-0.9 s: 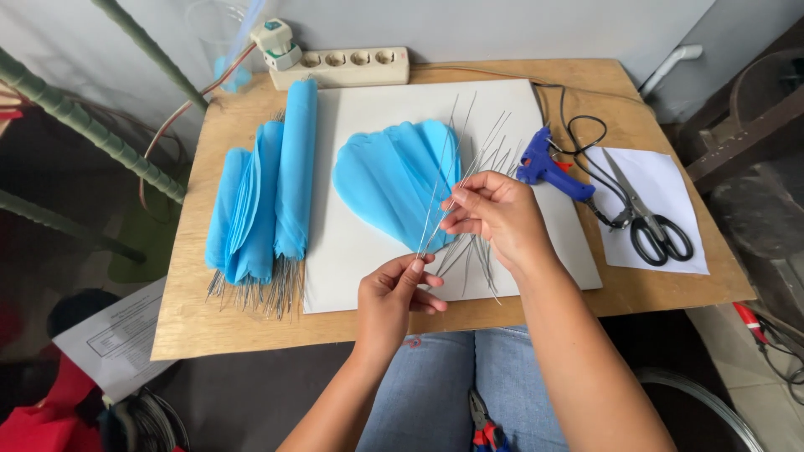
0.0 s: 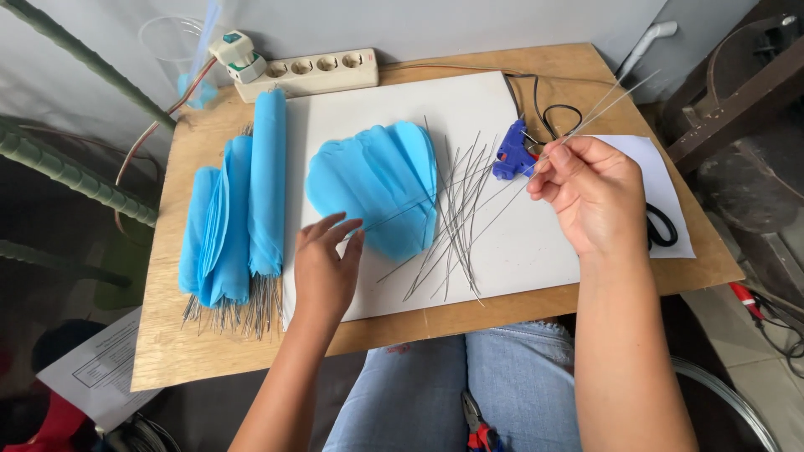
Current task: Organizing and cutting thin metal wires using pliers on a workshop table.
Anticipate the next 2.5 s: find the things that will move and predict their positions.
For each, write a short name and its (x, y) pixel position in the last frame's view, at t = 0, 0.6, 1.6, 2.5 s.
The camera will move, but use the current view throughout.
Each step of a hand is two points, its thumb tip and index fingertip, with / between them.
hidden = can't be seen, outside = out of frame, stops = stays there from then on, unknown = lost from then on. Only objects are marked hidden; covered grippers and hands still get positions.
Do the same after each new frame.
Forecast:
thin straight metal wire: (565, 136) (417, 241) (368, 311) (484, 340)
thin metal wire: (560, 142) (447, 231) hidden outside
left hand: (358, 233)/(360, 221) (404, 265)/(404, 260) (367, 359)/(368, 347) (484, 373)/(488, 372)
right hand: (559, 147)/(550, 146) (468, 183)/(466, 183) outside (732, 388)/(743, 416)

